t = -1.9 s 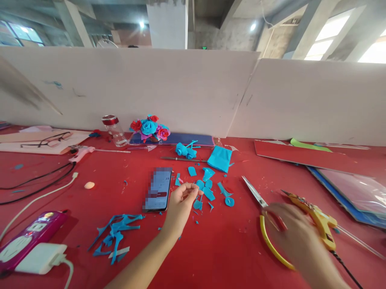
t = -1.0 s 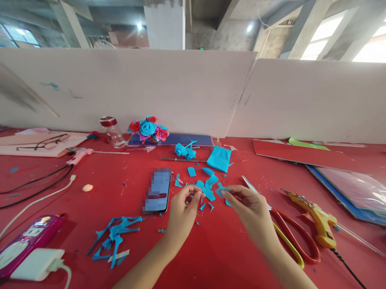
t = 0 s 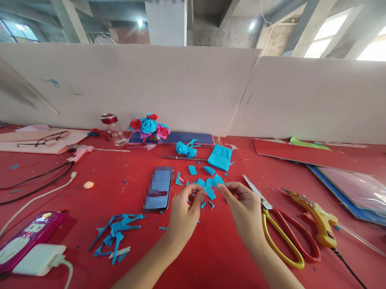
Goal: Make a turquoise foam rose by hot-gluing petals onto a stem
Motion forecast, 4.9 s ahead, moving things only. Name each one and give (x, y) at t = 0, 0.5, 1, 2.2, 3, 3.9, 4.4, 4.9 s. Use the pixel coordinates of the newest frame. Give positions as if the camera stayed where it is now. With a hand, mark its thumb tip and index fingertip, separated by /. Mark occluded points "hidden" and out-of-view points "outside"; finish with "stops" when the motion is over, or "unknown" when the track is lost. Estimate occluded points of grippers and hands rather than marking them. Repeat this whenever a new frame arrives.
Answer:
turquoise foam rose on a stem: (217, 181) (218, 181) (218, 182) (219, 184) (222, 188) (223, 189) stops
left hand: (203, 189)/(206, 193) (204, 190)/(207, 194) (206, 191)/(207, 194) (209, 193)/(209, 197) (207, 196)/(210, 200) (207, 197)/(210, 201) (207, 200)/(210, 200) (210, 197)/(213, 202)
right hand: (219, 183)/(221, 191) (221, 183)/(225, 191) (225, 182)/(225, 183) (229, 188)/(225, 186) (228, 196)/(223, 192) (233, 195)/(225, 194) stops

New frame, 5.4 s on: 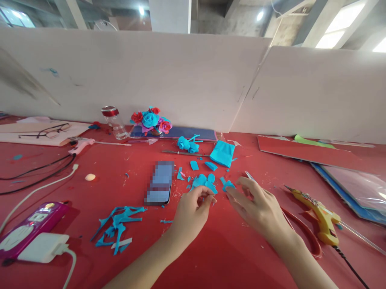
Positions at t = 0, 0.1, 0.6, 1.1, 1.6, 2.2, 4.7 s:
turquoise foam rose on a stem: (228, 185) (228, 186) (225, 180) (226, 182) (224, 181) (222, 177) (221, 178)
left hand: (211, 195)/(216, 200) (212, 195)/(216, 200) (210, 189)/(211, 192) (216, 190)/(216, 195) (218, 192)/(216, 196) (214, 190)/(214, 195) (217, 192)/(217, 196)
right hand: (238, 192)/(229, 193) (238, 192)/(230, 194) (292, 193)/(285, 189) (289, 211)/(285, 206) (253, 204)/(245, 213) (233, 210)/(244, 222) (289, 220)/(296, 236)

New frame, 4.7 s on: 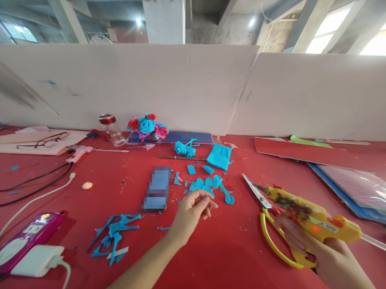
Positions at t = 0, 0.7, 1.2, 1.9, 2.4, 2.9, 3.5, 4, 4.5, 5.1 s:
yellow hot glue gun: (314, 218) (271, 208) (270, 208) (265, 210) (270, 208) (269, 210) (267, 212) (266, 212) (265, 212) (270, 215)
left hand: (212, 196)/(213, 200) (217, 202)/(214, 205) stops
right hand: (284, 223)/(292, 238) (250, 214)/(271, 232) (249, 215)/(269, 231) (246, 215)/(263, 233) (247, 214)/(267, 231) (247, 214)/(264, 231) (247, 216)/(264, 233) (246, 216)/(264, 234) (245, 218)/(260, 231) (250, 219)/(269, 238)

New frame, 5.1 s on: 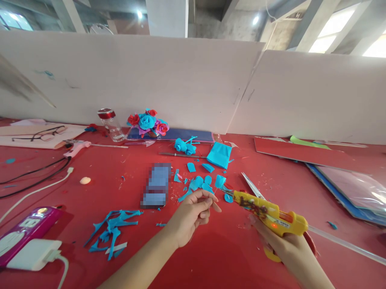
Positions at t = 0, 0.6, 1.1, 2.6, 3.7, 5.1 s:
turquoise foam rose on a stem: (220, 182) (227, 193) (233, 213) (223, 215) (222, 225) (222, 211)
yellow hot glue gun: (270, 214) (341, 219) hidden hidden (315, 208) (344, 211)
left hand: (215, 198)/(214, 202) (220, 201)/(222, 206) (225, 211)/(228, 215) (225, 207)/(225, 210) (215, 203)/(221, 209) (213, 201)/(220, 202)
right hand: (250, 217)/(268, 236) (313, 219)/(313, 221) unknown

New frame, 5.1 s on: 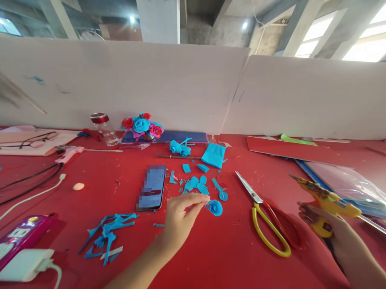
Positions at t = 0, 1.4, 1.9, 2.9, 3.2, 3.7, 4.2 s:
turquoise foam rose on a stem: (215, 208) (211, 179) (205, 177) (211, 181) stops
yellow hot glue gun: (329, 202) (298, 196) (258, 193) (249, 201) (249, 200) (248, 200) (252, 202)
left hand: (207, 199)/(213, 199) (205, 192)/(207, 195) (204, 192)/(203, 193) (207, 200)/(206, 197) stops
right hand: (306, 205)/(305, 205) (272, 203)/(275, 210) (242, 200)/(240, 202) (237, 204)/(243, 212) (237, 204)/(241, 210) (238, 206)/(245, 212) (240, 207)/(246, 213)

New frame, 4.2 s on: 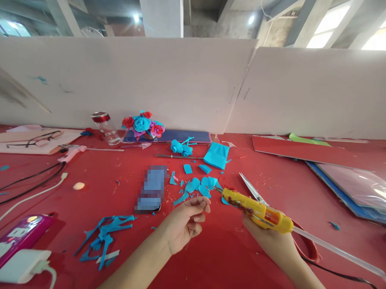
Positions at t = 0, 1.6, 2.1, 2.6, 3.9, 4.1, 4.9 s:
turquoise foam rose on a stem: (212, 183) (196, 172) (176, 157) (185, 172) (192, 181) stops
yellow hot glue gun: (257, 210) hidden (319, 215) (313, 215) stops
left hand: (207, 203)/(206, 200) (195, 193)/(195, 189) (175, 180)/(176, 174) (184, 191)/(184, 191) (188, 197)/(189, 197) stops

